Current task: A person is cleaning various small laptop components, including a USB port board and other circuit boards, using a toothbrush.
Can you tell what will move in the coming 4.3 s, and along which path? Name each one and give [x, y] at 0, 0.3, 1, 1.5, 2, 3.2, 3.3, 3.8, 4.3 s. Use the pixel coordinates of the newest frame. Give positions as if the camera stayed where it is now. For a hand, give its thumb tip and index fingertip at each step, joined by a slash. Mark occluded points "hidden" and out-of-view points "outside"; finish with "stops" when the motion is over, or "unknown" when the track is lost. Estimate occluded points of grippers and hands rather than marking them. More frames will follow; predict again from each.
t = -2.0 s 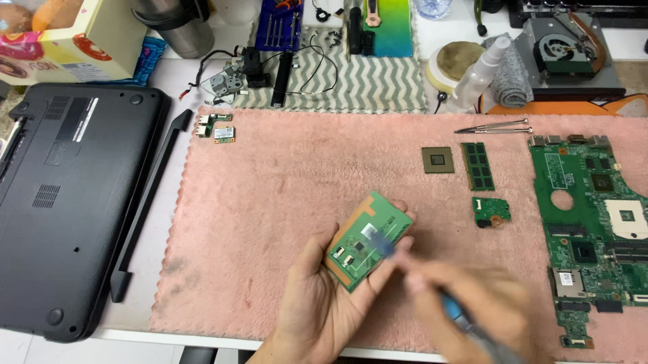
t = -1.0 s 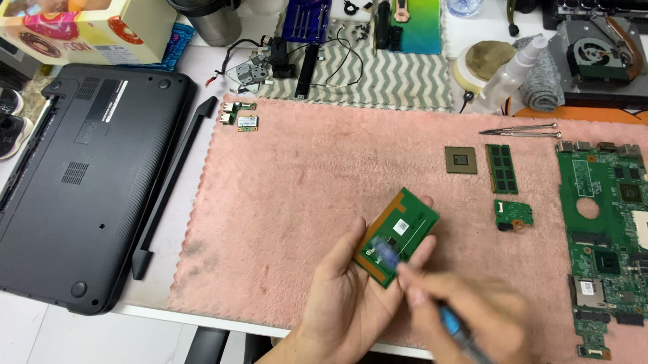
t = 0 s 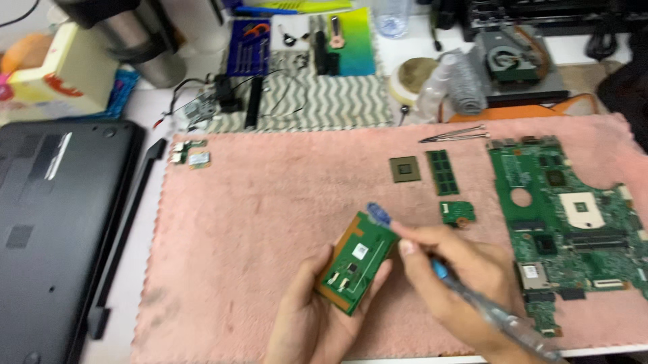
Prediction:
blue and gray toothbrush: [458, 287] [485, 302] [528, 311] [520, 305] [482, 288] [481, 310] [491, 306] [478, 309] [473, 316]
green rectangular touchpad board: [355, 263] [351, 247] [429, 214] [423, 218] [412, 222] stops
small USB port board: [186, 151] [186, 151] [186, 151] [186, 151] [186, 151] [346, 223] [355, 234] [370, 267] [379, 278]
left hand: [331, 247]/[364, 228] [330, 242]/[346, 207] [453, 219]/[424, 171] [418, 261]/[396, 187] [263, 198]/[251, 171] [349, 251]/[348, 224] [357, 260]/[354, 234] [368, 285]/[384, 257] [372, 297]/[387, 261]
right hand: [403, 253]/[389, 237] [450, 272]/[435, 250] [508, 286]/[492, 267] [499, 282]/[484, 256] [465, 286]/[459, 254] [421, 262]/[411, 245] [434, 263]/[428, 248] [433, 273]/[426, 258] [430, 274]/[424, 261]

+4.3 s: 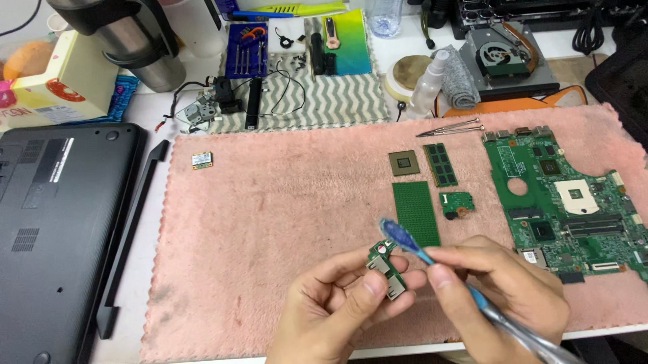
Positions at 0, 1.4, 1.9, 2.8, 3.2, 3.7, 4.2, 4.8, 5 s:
blue and gray toothbrush: [479, 299] [507, 275] [537, 282] [482, 305] [475, 308] [469, 310] [466, 310] [458, 310] [457, 307]
small USB port board: [386, 269] [406, 279] [391, 272] [381, 268] [385, 272] [391, 280] [391, 282] [386, 278] [384, 269]
left hand: [381, 286]/[393, 252] [408, 313]/[409, 268] [386, 294]/[396, 243] [382, 291]/[402, 251] [384, 293]/[400, 252] [392, 298]/[405, 257] [390, 298]/[401, 260] [381, 286]/[396, 261] [381, 282]/[389, 253]
right hand: [435, 262]/[429, 250] [450, 255]/[443, 237] [492, 256]/[473, 229] [443, 275]/[427, 237] [435, 274]/[417, 239] [431, 278]/[413, 242] [430, 280]/[415, 242] [423, 284]/[408, 247] [420, 280]/[403, 244]

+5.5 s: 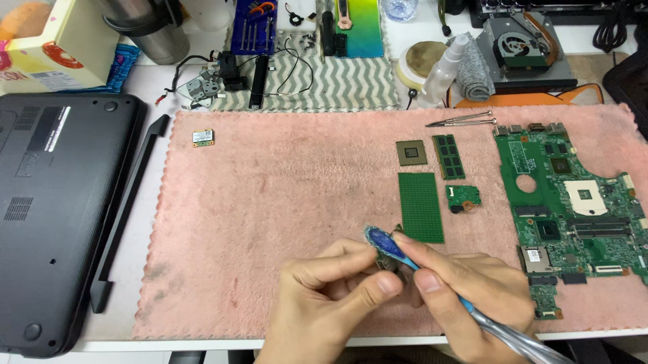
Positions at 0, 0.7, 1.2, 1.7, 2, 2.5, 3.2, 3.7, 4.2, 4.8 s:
blue and gray toothbrush: [463, 301] [462, 300] [493, 298] [444, 301] [436, 310] [440, 301] [436, 300] [430, 296] [422, 291] [437, 291]
small USB port board: [389, 258] [384, 248] [383, 259] [361, 238] [364, 240] [360, 239] [353, 233] [355, 233] [347, 226] [332, 210]
left hand: [397, 285]/[395, 277] [395, 284]/[389, 256] [394, 292]/[374, 208] [378, 263]/[360, 233] [373, 260]/[348, 242] [369, 258]/[344, 244] [359, 254]/[339, 233] [361, 251]/[349, 232] [356, 245]/[340, 227] [334, 230]/[317, 210]
right hand: [422, 276]/[403, 239] [417, 280]/[390, 244] [461, 266]/[433, 228] [416, 275]/[400, 235] [409, 279]/[397, 242] [415, 265]/[393, 230] [411, 272]/[397, 234] [401, 263]/[383, 229] [398, 263]/[378, 228] [413, 266]/[399, 229]

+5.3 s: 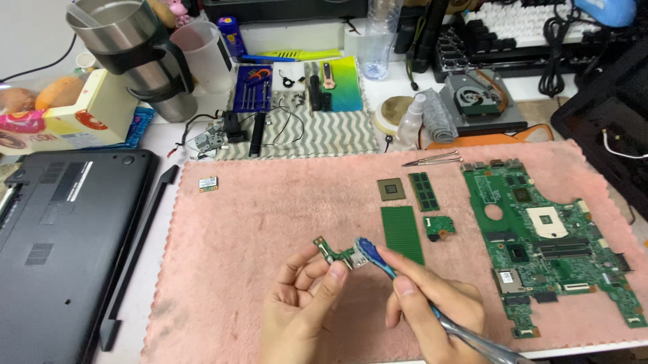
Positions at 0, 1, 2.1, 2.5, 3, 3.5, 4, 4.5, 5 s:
blue and gray toothbrush: [432, 309] [431, 321] [432, 315] [425, 317] [451, 306] [529, 291] [442, 322] [437, 323] [448, 293]
small USB port board: [340, 254] [339, 262] [342, 267] [354, 279] [348, 268] [359, 237] [404, 169] [404, 171] [390, 176]
left hand: [338, 273]/[320, 247] [344, 276]/[336, 233] [345, 279]/[343, 247] [358, 286]/[358, 255] [349, 280]/[343, 244] [347, 245]/[315, 191] [399, 173]/[392, 113] [400, 173]/[393, 118] [217, 187]/[214, 164]
right hand: [401, 278]/[378, 247] [404, 294]/[381, 261] [401, 287]/[381, 258] [399, 288]/[377, 257] [401, 271]/[398, 314] [501, 258]/[487, 222] [434, 310]/[413, 289] [434, 315]/[410, 293] [447, 286]/[428, 288]

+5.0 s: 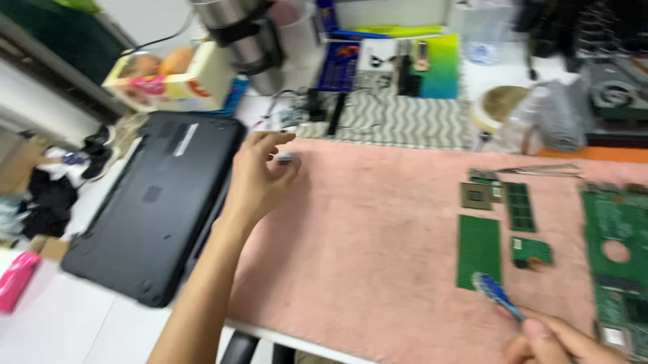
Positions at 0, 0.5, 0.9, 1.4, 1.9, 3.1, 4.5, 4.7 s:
blue and gray toothbrush: [532, 329] [554, 331] outside outside outside outside outside outside
small Wi-Fi card with white label: [285, 158] [283, 151] [411, 255] [435, 293] [429, 298] [409, 280] [422, 287] [417, 282]
left hand: [297, 162]/[298, 139] [289, 159]/[280, 158] [409, 263]/[417, 242] [425, 313]/[443, 277] [429, 321]/[444, 296] [401, 306]/[412, 259] [413, 314]/[406, 286] [412, 309]/[406, 276]
right hand: [533, 321]/[506, 315] [543, 314]/[514, 324] [552, 344]/[530, 316] [480, 323]/[471, 300] [478, 322]/[467, 305] [475, 332]/[462, 309] [466, 335]/[451, 315] [464, 337]/[448, 319]

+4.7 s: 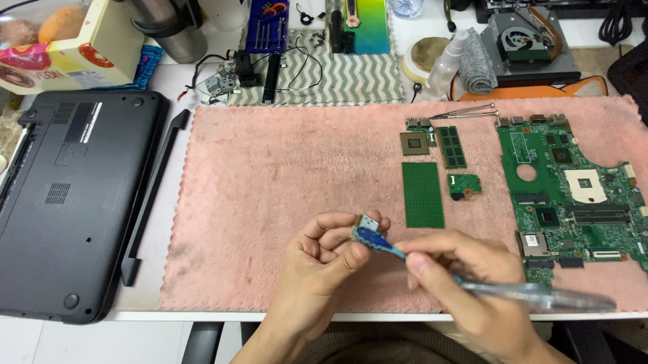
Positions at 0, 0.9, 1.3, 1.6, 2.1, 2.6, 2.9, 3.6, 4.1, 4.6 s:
blue and gray toothbrush: [468, 284] [452, 249] [436, 235] [429, 222] [476, 139] [444, 150] [442, 152] [438, 136] [376, 122] [402, 123]
small Wi-Fi card with white label: [368, 225] [335, 189] [331, 120] [335, 121] [336, 121] [335, 117] [334, 117] stops
square CPU chip: [414, 144] [414, 144] [414, 144] [414, 144] [414, 144] [418, 144] [419, 148] [419, 144] [363, 126] [361, 125]
left hand: [366, 251]/[356, 223] [335, 205]/[323, 148] [335, 137]/[325, 83] [338, 137]/[335, 87] [339, 137]/[335, 89] [336, 134]/[330, 81] [334, 134]/[329, 79] [329, 137]/[325, 77] stops
right hand: [413, 263]/[399, 251] [421, 238]/[412, 208] [411, 245]/[402, 208] [414, 238]/[393, 213] [440, 128]/[420, 130] [425, 169]/[406, 122] [425, 172]/[404, 123] [422, 165]/[402, 114] [361, 141]/[341, 99] [383, 133]/[368, 93]

